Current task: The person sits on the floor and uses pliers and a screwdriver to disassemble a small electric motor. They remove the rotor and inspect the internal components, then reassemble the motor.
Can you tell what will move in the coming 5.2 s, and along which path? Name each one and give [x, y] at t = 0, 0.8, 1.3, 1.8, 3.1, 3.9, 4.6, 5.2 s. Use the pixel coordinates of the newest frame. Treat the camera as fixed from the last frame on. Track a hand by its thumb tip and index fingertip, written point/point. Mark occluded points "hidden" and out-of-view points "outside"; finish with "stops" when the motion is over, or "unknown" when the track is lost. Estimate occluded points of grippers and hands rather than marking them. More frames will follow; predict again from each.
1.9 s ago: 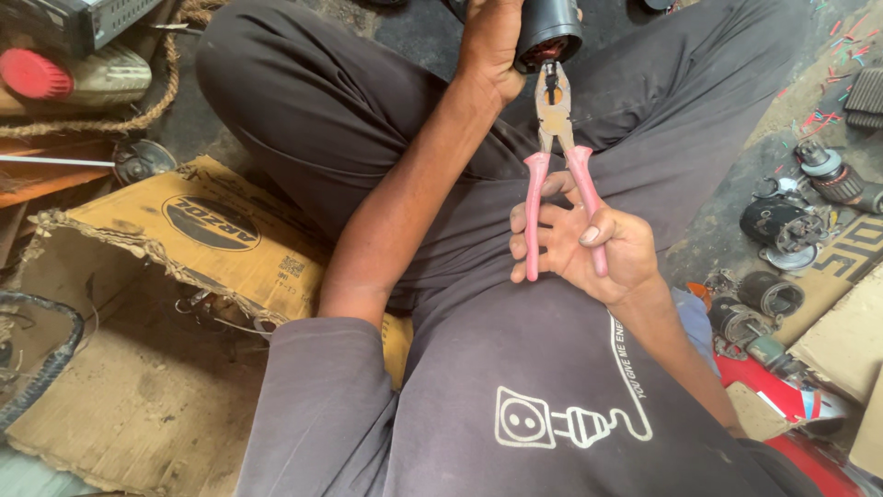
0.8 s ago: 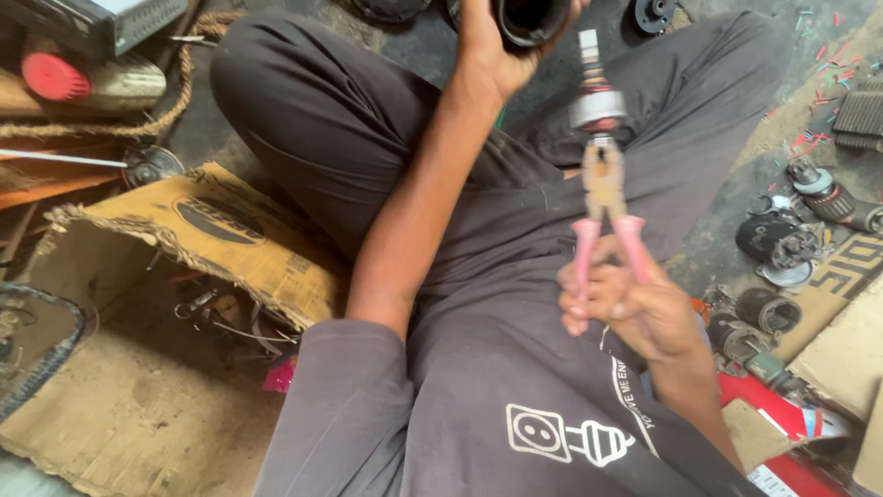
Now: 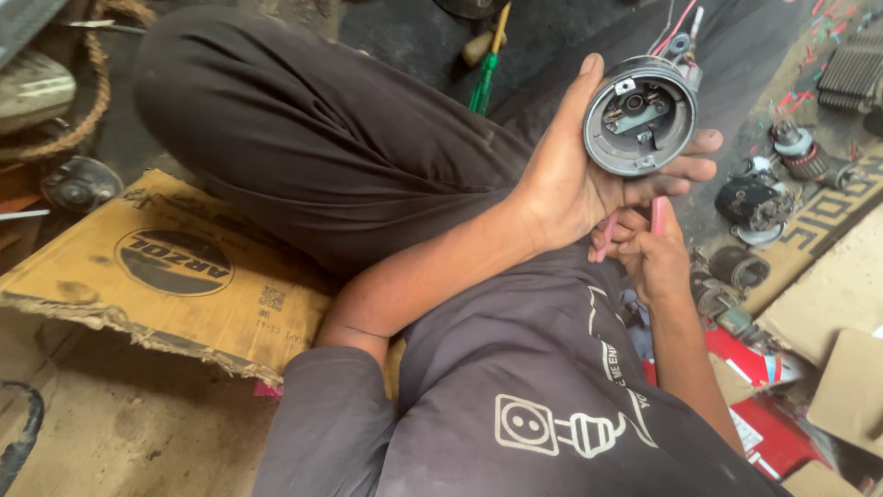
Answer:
black cylindrical motor housing with wires: [640, 116] [694, 131] [715, 188] [734, 203] [719, 212] [677, 148] [756, 193] [724, 189]
pink-handled pliers: [637, 221] [653, 231] [651, 187] [648, 139] [649, 132] [656, 128] [663, 123] [606, 235]
small rotor with copper windings: hidden hidden [672, 82] [671, 81] [666, 84] [669, 90] [692, 76] [688, 73]
left hand: [585, 57]/[692, 90] [626, 89]/[712, 128] [669, 110]/[751, 165] [679, 132]/[732, 165] [679, 145]/[720, 176] [629, 105]/[722, 141] [744, 272]/[755, 214] [707, 173]/[706, 144]
right hand: [626, 247]/[629, 195] [627, 240]/[627, 195] [678, 208]/[667, 179] [664, 213]/[653, 187] [654, 214]/[642, 198] [637, 221]/[630, 190] [644, 201]/[639, 175] [640, 211]/[620, 198]

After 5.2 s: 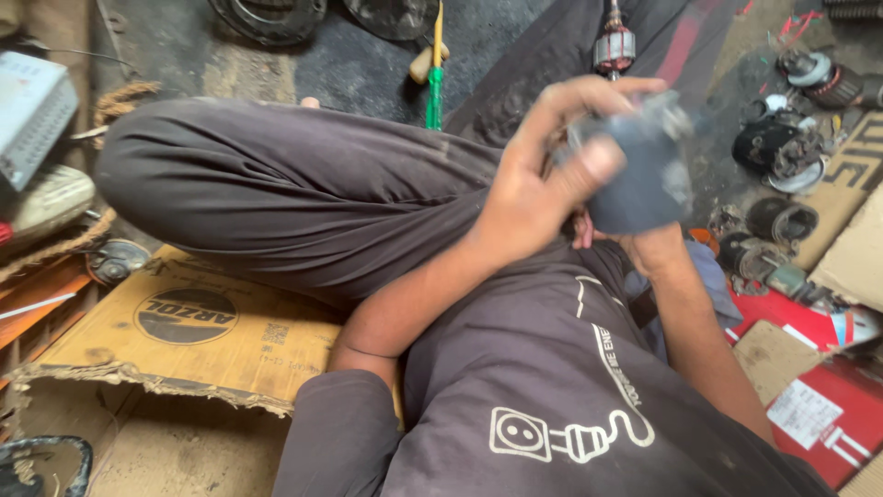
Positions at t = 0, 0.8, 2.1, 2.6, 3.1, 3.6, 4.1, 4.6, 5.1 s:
black cylindrical motor housing with wires: [631, 168] outside [386, 2] [354, 11] [329, 23] [350, 20] [406, 56] [384, 28] [431, 50]
pink-handled pliers: [585, 221] outside [579, 229] [566, 240] stops
small rotor with copper windings: [614, 47] outside outside stops
wooden-handled screwdriver: [425, 62] [425, 62] [425, 62] [425, 62] [425, 62] [541, 56] [812, 43] [727, 85] [631, 133]
left hand: [606, 158]/[607, 126] outside [460, 23]/outside outside outside outside [485, 89]/outside [461, 54]/outside [482, 87]/outside
right hand: [614, 191]/[596, 180] [520, 59]/outside [602, 264]/[587, 232] [469, 110]/[470, 68] [473, 32]/outside [423, 70]/[438, 48] [718, 42]/[756, 25] [841, 157]/[862, 162] [574, 108]/[584, 111]

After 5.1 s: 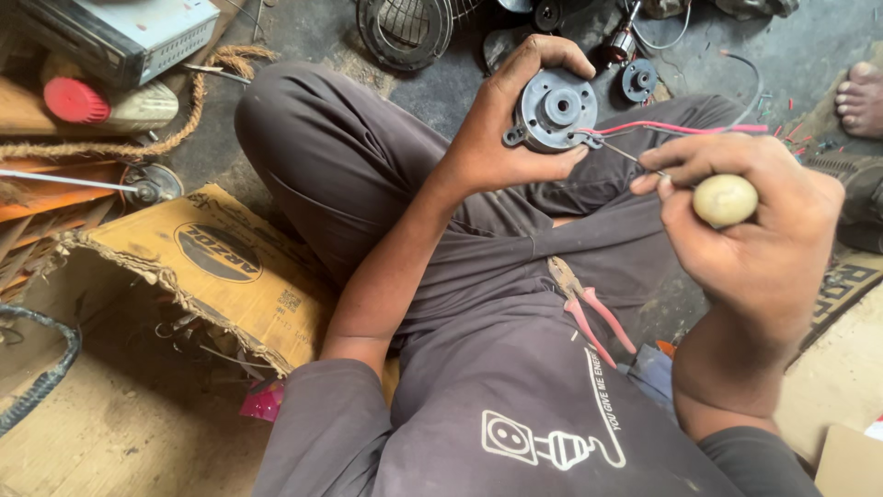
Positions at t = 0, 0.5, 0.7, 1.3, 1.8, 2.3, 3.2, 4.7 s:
black cylindrical motor housing with wires: [557, 110] [566, 133] [573, 128] [556, 98] [552, 99] [531, 87] [559, 121] [576, 125]
wooden-handled screwdriver: [722, 199] [700, 182] [711, 186] [653, 200] [638, 198] [554, 229] [627, 233] [452, 115]
left hand: [580, 150]/[582, 72] [584, 167]/[594, 98] [591, 162]/[598, 91] [583, 120]/[564, 50] [578, 119]/[558, 49] [565, 102]/[532, 32] [588, 134]/[576, 64] [602, 154]/[588, 67]
right hand: [671, 177]/[684, 179] [645, 176]/[646, 158] [662, 174]/[660, 160] [606, 171]/[606, 174] [594, 168]/[597, 172] [549, 194]/[550, 183] [592, 193]/[601, 195] [642, 166]/[659, 141]

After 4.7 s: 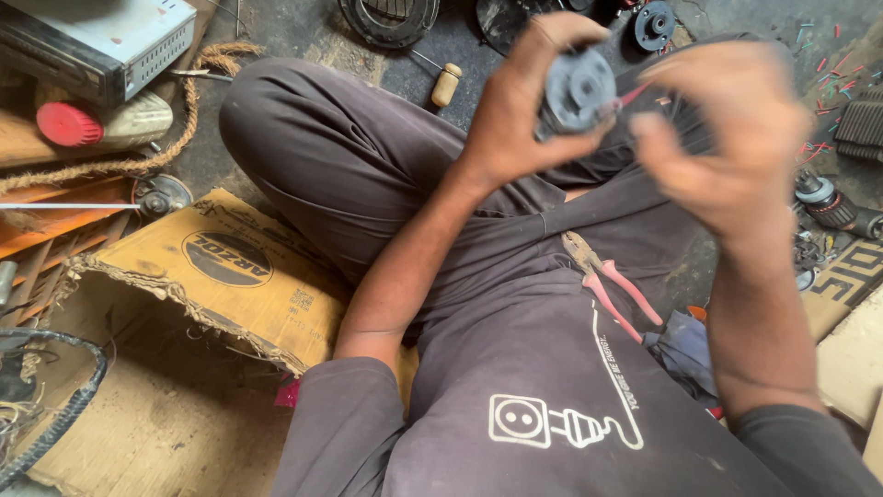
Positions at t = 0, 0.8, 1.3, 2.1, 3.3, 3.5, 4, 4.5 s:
black cylindrical motor housing with wires: [577, 91] [548, 73] [698, 224] [709, 256] [718, 243] [719, 247] [715, 243] [719, 252]
pink-handled pliers: [602, 279] [601, 275] [580, 263] [585, 264] [578, 258] [578, 259] [579, 256] [599, 251]
left hand: [608, 120]/[584, 24] [504, 39]/[585, 54] [650, 177]/[738, 233] [666, 205]/[740, 273] [662, 194]/[726, 262] [662, 196]/[721, 275] [664, 190]/[720, 259] [671, 198]/[722, 266]
right hand: [654, 129]/[672, 100] [615, 329]/[609, 283] [622, 323]/[632, 297] [639, 316]/[652, 289] [637, 311]/[652, 280] [635, 310]/[648, 279] [605, 304]/[623, 268] [635, 320]/[644, 299]

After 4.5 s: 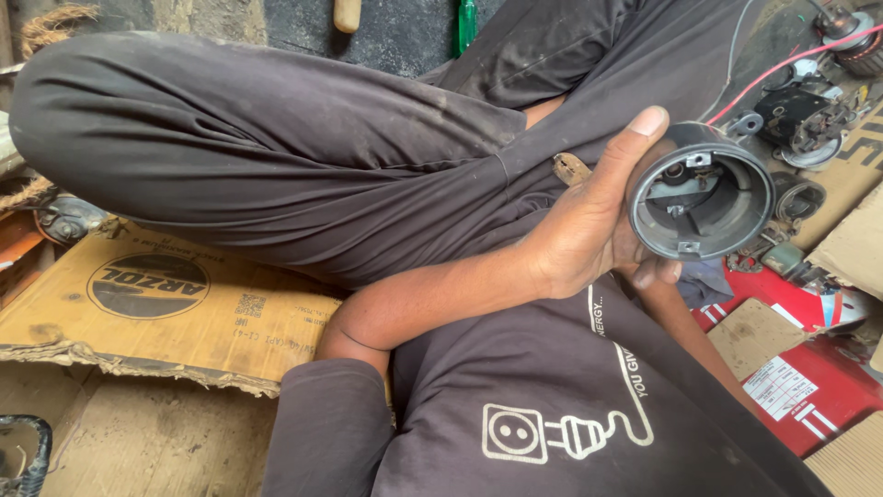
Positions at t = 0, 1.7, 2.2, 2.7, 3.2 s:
black cylindrical motor housing with wires: [701, 191] outside [404, 3] stops
pink-handled pliers: [574, 171] [578, 197] stops
small rotor with copper windings: hidden hidden [603, 88] [599, 84] [602, 60]
left hand: [638, 117]/[710, 193] [467, 27]/outside [549, 52]/[577, 9] [554, 81]/[572, 35] [546, 65]/[566, 12]

